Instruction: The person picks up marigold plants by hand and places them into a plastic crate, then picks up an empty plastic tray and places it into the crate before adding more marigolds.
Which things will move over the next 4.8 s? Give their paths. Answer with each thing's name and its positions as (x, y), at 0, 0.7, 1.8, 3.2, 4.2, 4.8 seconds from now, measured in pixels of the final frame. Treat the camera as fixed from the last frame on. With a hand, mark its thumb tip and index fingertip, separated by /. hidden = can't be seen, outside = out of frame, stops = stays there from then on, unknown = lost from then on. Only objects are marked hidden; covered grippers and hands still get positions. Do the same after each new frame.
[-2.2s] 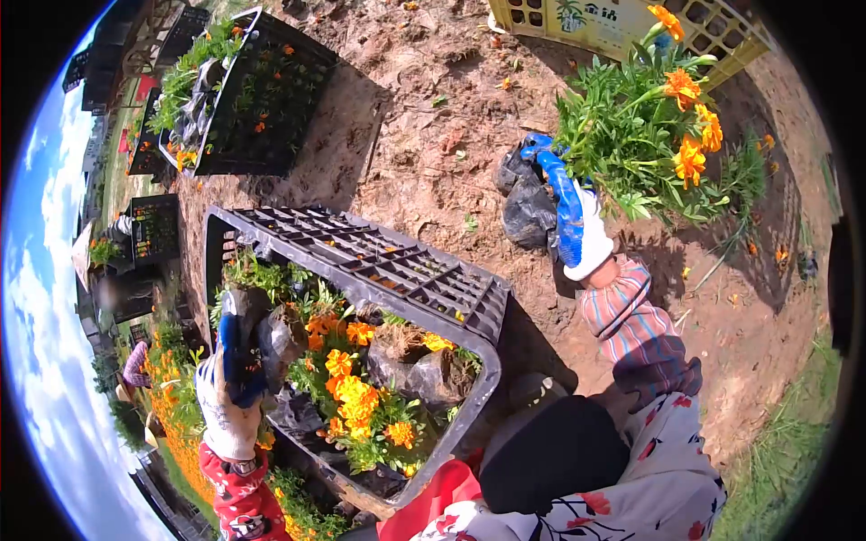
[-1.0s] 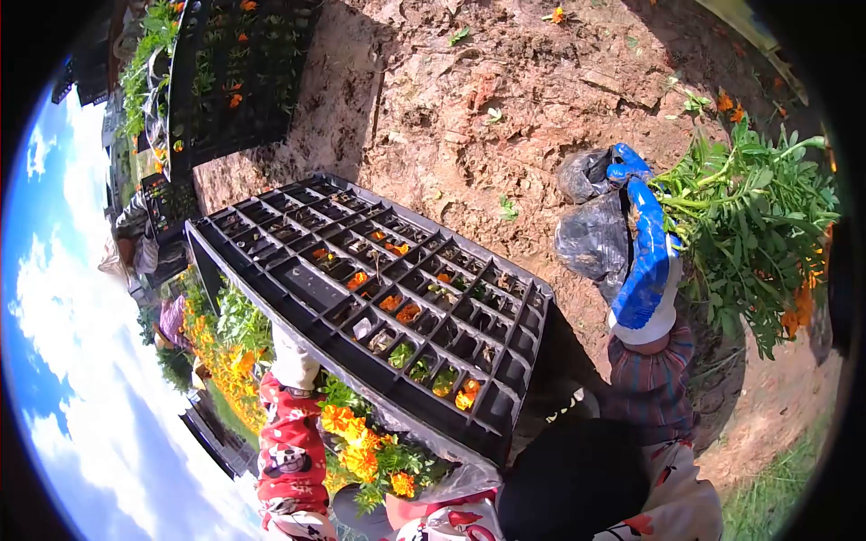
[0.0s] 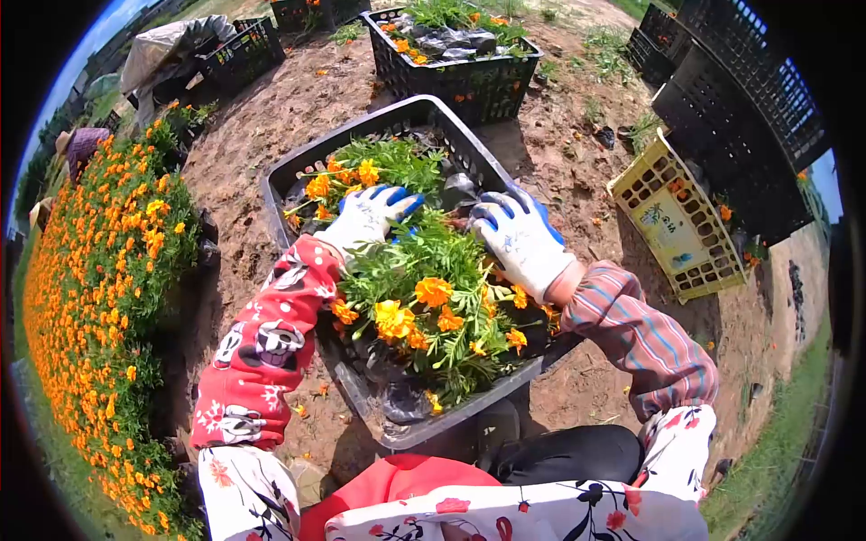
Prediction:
bunch of marigolds in black bags: (440, 264) (453, 250) stops
small marigold plant: hidden hidden (154, 351) (250, 351) (501, 298) (501, 298)
marigolds in black pots: hidden hidden hidden hidden (189, 350) (294, 208)
left hand: (402, 233)/(414, 199) (239, 428)/(235, 414) (170, 361)/(166, 359) (209, 367)/(210, 361) (191, 356)/(192, 339) (325, 246)/(329, 214)
right hand: (492, 246)/(481, 224) (468, 282)/(423, 254) (312, 282)/(287, 242) (205, 366)/(212, 345) (551, 294)/(552, 270) (535, 250)/(529, 234)

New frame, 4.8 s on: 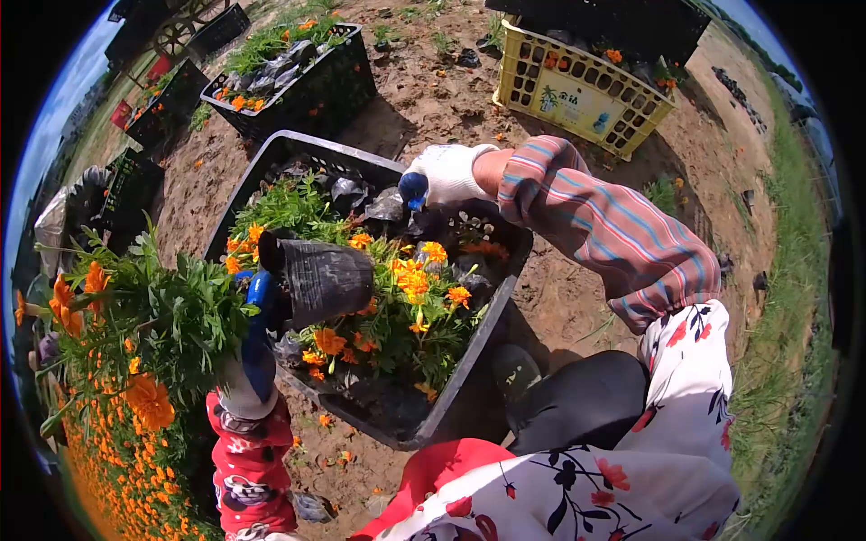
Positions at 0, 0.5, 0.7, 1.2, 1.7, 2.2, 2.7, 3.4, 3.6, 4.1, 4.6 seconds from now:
marigolds in black pots: (216, 304) (427, 313) (439, 305) (417, 311) stops
left hand: (251, 320)/(239, 293) (382, 287)/(402, 236) (446, 349)/(447, 298) (415, 371)/(434, 321) (313, 474)/(292, 449) (338, 490)/(325, 468) (337, 486)/(328, 464) (331, 481)/(317, 468) (338, 480)/(328, 466) (358, 483)/(352, 464) (361, 420)/(361, 407)
right hand: (427, 206)/(416, 194) (463, 277)/(431, 236) (445, 275)/(405, 247) (440, 283)/(391, 253) (395, 321)/(321, 313) (357, 361)/(310, 324) (375, 356)/(313, 325) (359, 362)/(318, 329) (368, 346)/(318, 328) (390, 315)/(351, 290) (397, 321)/(343, 302)

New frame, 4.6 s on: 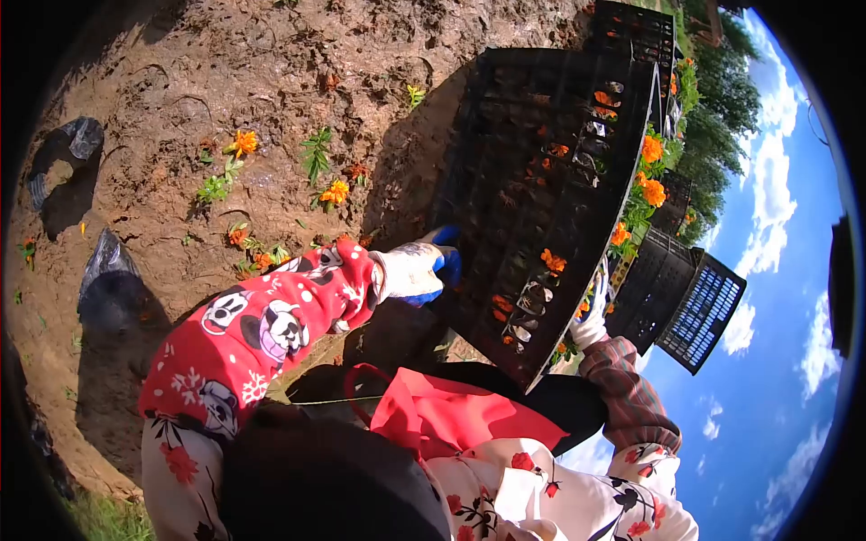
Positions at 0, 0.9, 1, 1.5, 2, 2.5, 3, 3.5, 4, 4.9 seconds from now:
left hand: (438, 291)/(450, 279) (454, 283)/(472, 265) (422, 285)/(440, 265) (660, 321)/(676, 306) (639, 272)/(638, 259) (619, 245)/(613, 230) (615, 248)/(609, 231) (614, 247)/(608, 231) (615, 245)/(609, 229) (617, 242)/(616, 236)
right hand: (560, 295)/(590, 261) (561, 297)/(592, 257) (567, 306)/(598, 257) (624, 316)/(620, 299) (544, 311)/(543, 303) (527, 295)/(529, 281) (524, 285)/(521, 270) (517, 282)/(512, 270) (533, 287)/(531, 279) (559, 291)/(564, 280)

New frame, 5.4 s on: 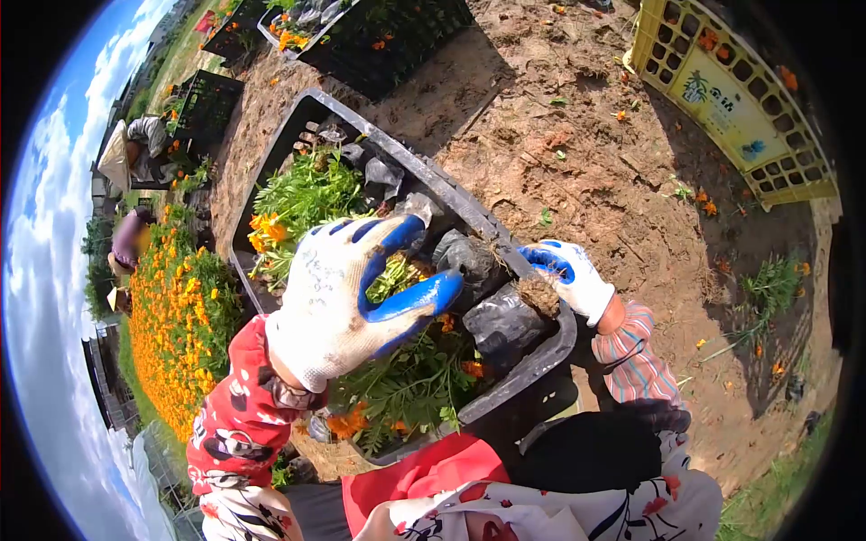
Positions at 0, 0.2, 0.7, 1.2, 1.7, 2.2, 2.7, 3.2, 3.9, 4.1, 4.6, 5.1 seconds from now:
bunch of marigolds in black bags: (406, 223) (406, 223) (406, 223) (406, 223) (406, 223) (357, 250) (341, 238) (196, 263) (216, 380) (222, 384) (214, 356) (327, 203)
bunch of marigolds in black bags: (318, 196) (318, 196) (318, 196) (318, 196) (318, 196) (318, 196) (318, 196) (318, 196) (304, 230) (320, 123) (327, 281) (349, 263)
marigolds in black pots: (440, 345) (454, 339) (422, 356) (353, 324) (353, 281) (363, 311) (363, 311) (363, 311) hidden hidden hidden hidden
left hand: (440, 288)/(411, 229) (445, 339)/(438, 293) (414, 339)/(409, 295) (353, 273)/(361, 209) (323, 275)/(315, 228) (449, 273)/(412, 185) (382, 255)/(365, 170) (128, 255)/(122, 177) (176, 392)/(139, 331) (182, 391)/(159, 336) (160, 355)/(153, 310) (324, 203)/(278, 193)
right hand: (536, 273)/(522, 256) (544, 264)/(527, 249) (549, 256)/(534, 245) (536, 275)/(528, 253) (536, 268)/(525, 252) (534, 276)/(524, 260) (536, 270)/(527, 255) (542, 252)/(526, 233) (328, 246)/(309, 221) (304, 175)/(301, 154) (373, 294)/(311, 278) (381, 320)/(344, 301)

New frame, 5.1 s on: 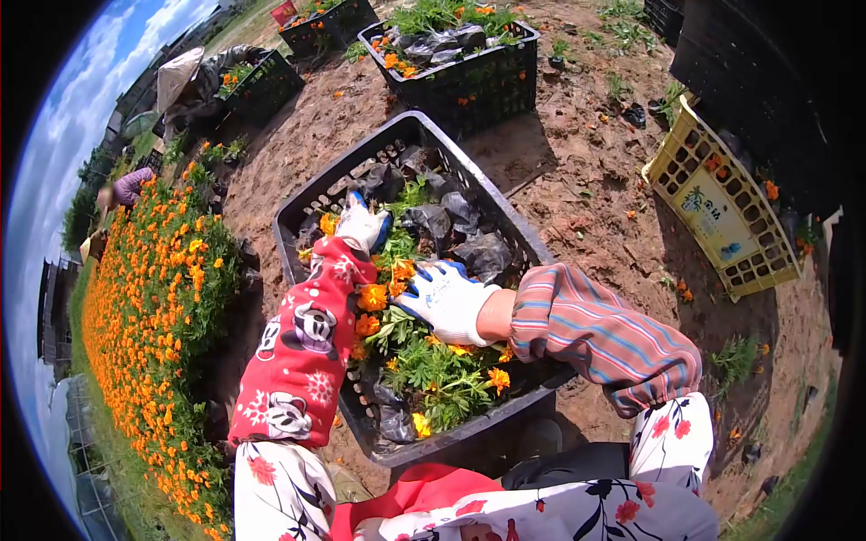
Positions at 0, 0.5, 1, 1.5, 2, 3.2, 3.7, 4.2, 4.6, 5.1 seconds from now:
black plastic crate with marigolds: (426, 287) (426, 287) (418, 291) (412, 253) (414, 255) (407, 262) (462, 194) (560, 168) stops
left hand: (389, 212)/(344, 188) (437, 274)/(406, 224) (297, 284)/(297, 276) (305, 294)/(290, 274) (317, 293)/(308, 278) (320, 299)/(311, 305) (351, 196)/(346, 187) (483, 122)/(471, 117) (170, 404)/(165, 426) outside
right hand: (433, 320)/(401, 296) (421, 256)/(408, 217) (500, 233)/(507, 211) (495, 230)/(504, 214) (497, 230)/(508, 218) (495, 228)/(515, 221) (578, 224)/(592, 224) (632, 218)/(645, 224) (703, 182)/(697, 188) unknown

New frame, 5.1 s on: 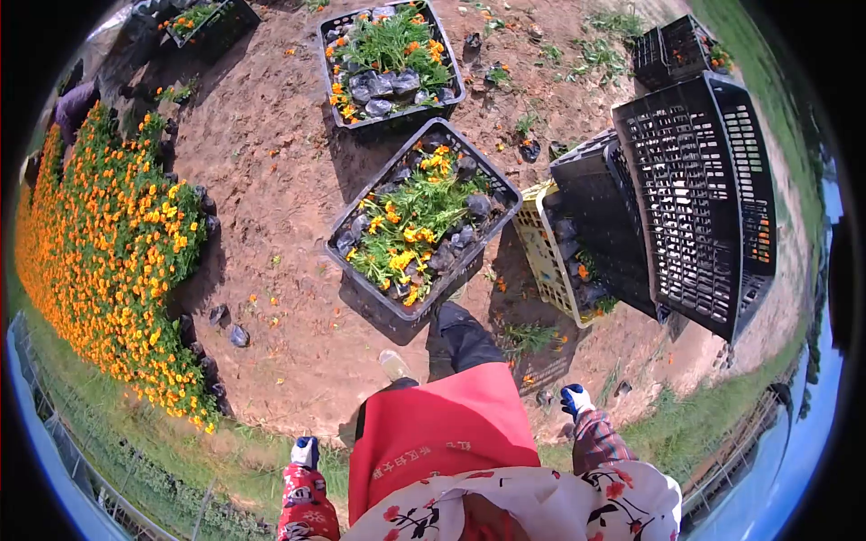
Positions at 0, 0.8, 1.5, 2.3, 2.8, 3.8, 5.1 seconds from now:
empty black plastic crate: (701, 203) (703, 175) (660, 165) (669, 148) (580, 166) (252, 213) (324, 191)
left hand: (311, 438)/(317, 446) (335, 468)/(341, 476) (398, 515)/(399, 520) (384, 494)/(390, 500) (336, 492)/(340, 492) (207, 408)/(210, 414) (169, 293)/(174, 292)
right hand: (560, 389)/(562, 388) (731, 311)/(765, 290) (735, 283)/(722, 277) (743, 277)/(739, 278) (700, 293)/(703, 280) (159, 215)/(167, 177) (279, 208)/(298, 184)

